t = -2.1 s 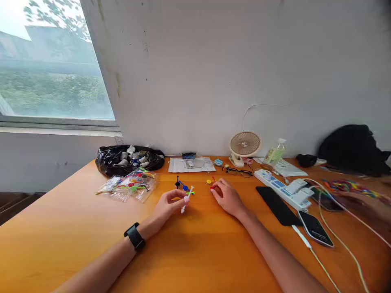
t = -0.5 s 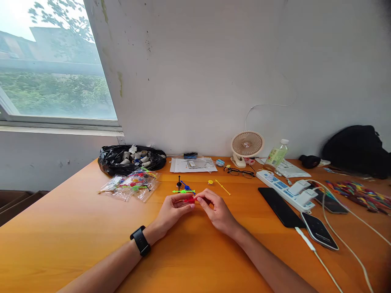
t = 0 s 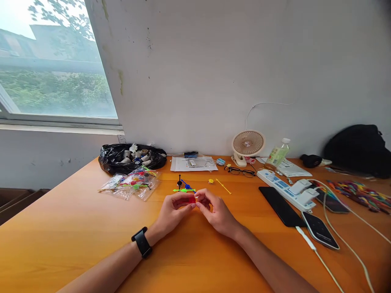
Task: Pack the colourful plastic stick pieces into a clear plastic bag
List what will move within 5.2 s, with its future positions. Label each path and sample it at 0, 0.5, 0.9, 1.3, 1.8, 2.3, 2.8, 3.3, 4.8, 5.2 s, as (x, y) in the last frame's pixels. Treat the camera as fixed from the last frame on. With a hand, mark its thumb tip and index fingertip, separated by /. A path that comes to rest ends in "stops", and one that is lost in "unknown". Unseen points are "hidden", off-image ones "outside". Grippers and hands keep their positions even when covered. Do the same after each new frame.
white plastic stick piece: hidden hidden hidden (194, 198) (194, 198) (194, 198) (194, 198) hidden (187, 194) (185, 190)
red plastic stick piece: (191, 199) (190, 199) (191, 205) (191, 200) (189, 197) (187, 197) (189, 200) (193, 205) (179, 192) (178, 189)
yellow plastic stick: (224, 186) (224, 186) (224, 186) (224, 186) (224, 186) (224, 186) (224, 186) (220, 185) (213, 189) (214, 189)
yellow plastic disc: (211, 181) (211, 181) (211, 181) (211, 181) (211, 181) (211, 181) (211, 181) (211, 181) (211, 184) (210, 189)
left hand: (196, 204)/(197, 198) (195, 203)/(197, 199) (193, 201)/(196, 197) (191, 198)/(193, 196) (189, 195)/(190, 195) (188, 194)/(189, 193) (191, 196)/(190, 195) (192, 198)/(188, 202) (190, 207)/(192, 209) (195, 206)/(195, 202)
right hand: (197, 203)/(194, 199) (199, 202)/(194, 198) (200, 198)/(199, 199) (205, 196)/(201, 183) (208, 190)/(199, 191) (224, 177)/(224, 208) (234, 170)/(228, 185) (222, 189)/(222, 187) (213, 190)/(209, 183) (210, 189)/(211, 190)

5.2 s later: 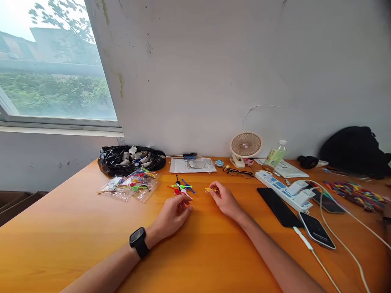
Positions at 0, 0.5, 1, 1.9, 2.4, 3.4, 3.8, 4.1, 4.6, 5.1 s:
yellow plastic stick: (212, 190) (197, 195) (186, 203) (189, 202) (190, 203) (189, 197) (191, 203) (193, 202) (194, 209) (198, 196)
yellow plastic disc: (208, 190) (193, 201) (189, 202) (190, 202) (191, 201) (188, 197) (191, 199) (191, 199) (193, 204) (200, 194)
left hand: (193, 207)/(194, 203) (193, 204)/(195, 200) (193, 205)/(194, 199) (194, 204)/(194, 202) (184, 193)/(191, 198) (189, 198)/(190, 194) (190, 199)/(191, 196) (190, 199)/(191, 196) (192, 203)/(195, 201) (181, 192)/(185, 185)
right hand: (209, 191)/(209, 191) (201, 199)/(199, 201) (194, 205)/(188, 204) (195, 203)/(194, 204) (199, 197)/(198, 199) (212, 186)/(207, 204) (200, 200)/(196, 201) (198, 202)/(195, 203) (197, 204)/(194, 198) (204, 191)/(204, 193)

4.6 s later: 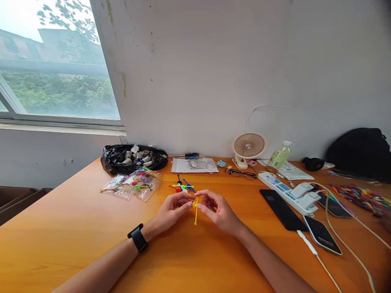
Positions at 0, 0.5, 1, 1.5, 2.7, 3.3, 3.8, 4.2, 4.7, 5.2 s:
yellow plastic stick: (196, 210) (200, 197) (198, 199) (197, 200) stops
yellow plastic disc: (195, 204) (202, 194) (199, 199) (195, 199) stops
clear plastic bag: hidden hidden hidden hidden (200, 164) (203, 149) (196, 149) (198, 154) (187, 198) (183, 187)
left hand: (193, 203)/(196, 201) (183, 192)/(186, 185) (188, 204)/(193, 193) (180, 195)/(181, 186) (175, 189)/(177, 184) (192, 155)/(193, 155) (181, 152)/(180, 155) (182, 146)/(179, 152) (196, 174)/(188, 177) (189, 155)/(194, 153)
right hand: (199, 205)/(195, 198) (206, 192)/(206, 194) (204, 197)/(205, 197) (200, 201)/(203, 203) (210, 175)/(207, 168) (223, 144)/(228, 137) (212, 154)/(213, 159) (216, 150)/(217, 154) (199, 165)/(189, 159) (198, 172)/(201, 172)

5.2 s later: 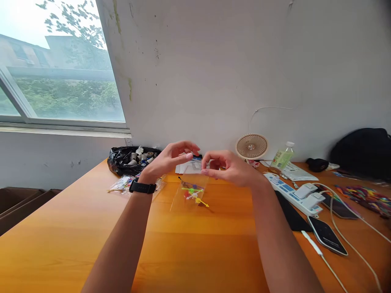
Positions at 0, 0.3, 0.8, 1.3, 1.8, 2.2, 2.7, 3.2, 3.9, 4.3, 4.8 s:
green plastic stick piece: (191, 191) (191, 191) (191, 191) (191, 191) (191, 191) (191, 191) (193, 186) (215, 153) (207, 163) (189, 168) (181, 166)
clear plastic bag: (188, 187) (196, 168) (197, 166) (201, 165) (195, 163) (181, 165) (179, 164) (193, 166) (201, 167) (192, 164) (185, 163)
left hand: (194, 156)/(199, 155) (187, 164)/(206, 154) (200, 179)/(212, 160) (198, 179)/(209, 161) (192, 177)/(200, 160) (176, 176)/(178, 167) (176, 174)/(177, 168) (186, 179)/(192, 164) (196, 182)/(206, 165) (188, 173)/(193, 168) (182, 171)/(186, 167)
right hand: (203, 173)/(205, 173) (210, 159)/(212, 159) (215, 177)/(210, 171) (216, 175)/(209, 177) (217, 163)/(212, 163) (201, 187)/(201, 187) (199, 185)/(199, 185) (225, 149)/(221, 151) (211, 156)/(210, 155) (210, 161)/(210, 164) (201, 184)/(202, 185)

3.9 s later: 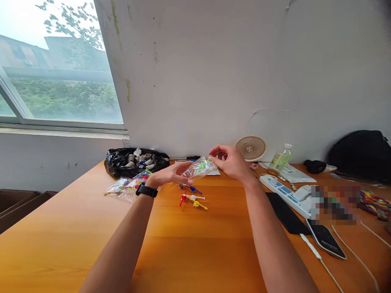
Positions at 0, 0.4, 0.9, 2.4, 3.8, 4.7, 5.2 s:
green plastic stick piece: (203, 165) (186, 170) (178, 169) (185, 173) hidden hidden hidden
blue plastic stick piece: (192, 189) (192, 189) (194, 185) (198, 170) (170, 169) (188, 168) (190, 167)
black plastic stick piece: (181, 186) (181, 186) (181, 186) (181, 186) (183, 184) (195, 161) (191, 165)
clear plastic bag: (199, 168) (190, 166) (183, 164) (196, 170) (174, 164) (191, 164) (192, 162)
left hand: (194, 184)/(204, 167) (186, 175)/(191, 170) (179, 173)/(184, 169) (193, 183)/(203, 171) (173, 174)/(179, 163) (190, 173)/(196, 163) (192, 175)/(199, 164)
right hand: (209, 158)/(208, 157) (208, 162)/(208, 166) (199, 186)/(200, 187) (206, 166)/(210, 167) (191, 184)/(193, 187) (201, 150)/(202, 151) (196, 160)/(196, 160)

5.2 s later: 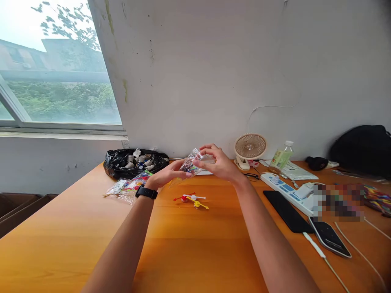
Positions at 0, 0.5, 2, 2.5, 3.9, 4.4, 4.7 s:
white plastic stick piece: (194, 198) (194, 198) (207, 155) (199, 172) (184, 196) hidden hidden
red plastic stick piece: (184, 198) (184, 198) (184, 198) (184, 198) hidden (185, 197) (188, 190)
green plastic stick piece: hidden hidden (196, 175) (198, 177) (179, 200) (159, 200) (163, 206)
blue plastic stick piece: (189, 167) (192, 172) (198, 174) hidden (186, 199) (166, 200) (170, 203)
black plastic stick piece: (191, 165) hidden hidden hidden (185, 199) (166, 201) (170, 205)
clear plastic bag: (192, 161) (190, 169) (196, 166) (195, 169) (184, 187) (165, 189) (169, 193)
left hand: (193, 174)/(199, 164) (188, 177)/(192, 177) (202, 183)/(202, 172) (204, 185)/(205, 173) (180, 164)/(178, 166) (160, 171)/(171, 177) (160, 177)/(176, 178)
right hand: (196, 159)/(197, 160) (205, 157)/(201, 152) (213, 145)/(210, 147) (203, 165)/(207, 170) (197, 173)/(200, 178) (195, 194)/(195, 194) (195, 185)/(197, 188)

